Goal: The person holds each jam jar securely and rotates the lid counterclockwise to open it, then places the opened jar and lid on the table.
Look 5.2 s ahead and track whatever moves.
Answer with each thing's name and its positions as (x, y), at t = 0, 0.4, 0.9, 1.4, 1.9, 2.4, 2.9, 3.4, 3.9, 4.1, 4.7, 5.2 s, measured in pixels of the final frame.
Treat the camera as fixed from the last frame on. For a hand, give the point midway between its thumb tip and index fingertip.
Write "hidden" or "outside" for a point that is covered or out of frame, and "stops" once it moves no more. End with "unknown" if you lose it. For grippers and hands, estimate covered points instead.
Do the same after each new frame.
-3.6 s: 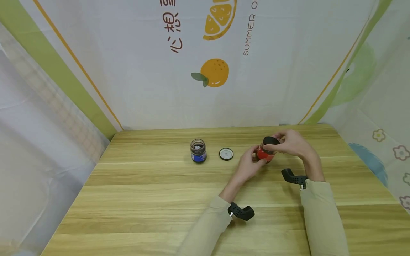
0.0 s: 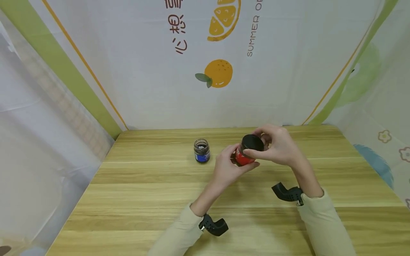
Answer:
red-labeled jam jar: (245, 154) (239, 156) (232, 157) (227, 161) (223, 163) (223, 164) (222, 166) (223, 169) (224, 174) (224, 177) (223, 183) (222, 179)
black jar lid with white underside: (252, 143) (247, 144) (239, 145) (233, 149) (230, 152) (230, 153) (230, 156) (230, 158) (229, 161) (229, 162) (227, 166) (227, 162)
left hand: (250, 155) (245, 157) (238, 159) (233, 164) (228, 165) (227, 167) (226, 171) (227, 176) (226, 181) (226, 183) (223, 188) (223, 184)
right hand: (247, 147) (241, 149) (233, 150) (227, 153) (222, 156) (221, 157) (220, 159) (220, 161) (219, 164) (219, 166) (217, 169) (220, 161)

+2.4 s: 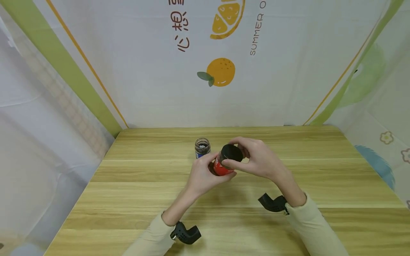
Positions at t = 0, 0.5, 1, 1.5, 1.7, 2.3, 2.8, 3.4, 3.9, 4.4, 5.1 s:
red-labeled jam jar: (224, 164) (224, 166) (224, 170) (225, 174) (226, 178) (224, 183) (224, 180) (223, 164) (218, 160) stops
black jar lid with white underside: (232, 153) (232, 156) (232, 158) (231, 161) (231, 163) (229, 166) (228, 162) (227, 151) (225, 147) (227, 149) (229, 150)
left hand: (228, 167) (228, 171) (228, 176) (227, 182) (227, 184) (224, 188) (225, 185) (226, 170) (220, 161) stops
right hand: (223, 157) (222, 159) (222, 161) (221, 164) (220, 166) (219, 169) (221, 162) (231, 148) (225, 149) (222, 153) (223, 153)

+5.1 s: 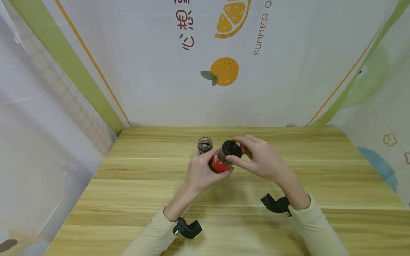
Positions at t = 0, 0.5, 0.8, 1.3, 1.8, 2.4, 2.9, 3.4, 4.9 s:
red-labeled jam jar: (222, 160) (224, 162) (226, 165) (226, 168) (228, 173) (227, 174) (225, 171) (223, 166) (214, 169)
black jar lid with white underside: (232, 149) (233, 152) (234, 154) (234, 157) (234, 160) (233, 160) (234, 156) stops
left hand: (224, 161) (226, 164) (228, 170) (229, 176) (227, 181) (227, 181) (226, 178) (224, 174) (217, 175)
right hand: (226, 152) (228, 154) (228, 157) (228, 160) (229, 163) (228, 162) (229, 156) (231, 155) (231, 153)

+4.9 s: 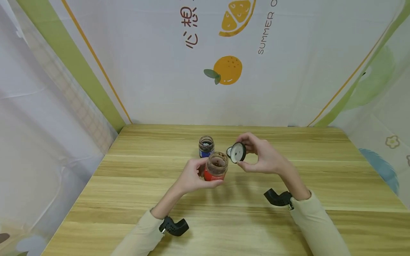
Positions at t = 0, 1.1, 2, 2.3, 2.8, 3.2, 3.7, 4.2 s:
red-labeled jam jar: (216, 169) (208, 169) (206, 169) (205, 169) (204, 170) stops
black jar lid with white underside: (238, 153) (236, 157) (235, 165) (235, 167) (235, 169) (234, 172) stops
left hand: (219, 174) (212, 174) (208, 174) stops
right hand: (234, 153) (232, 158) (231, 166) (232, 168) (231, 170) (230, 172) (232, 173) (235, 174)

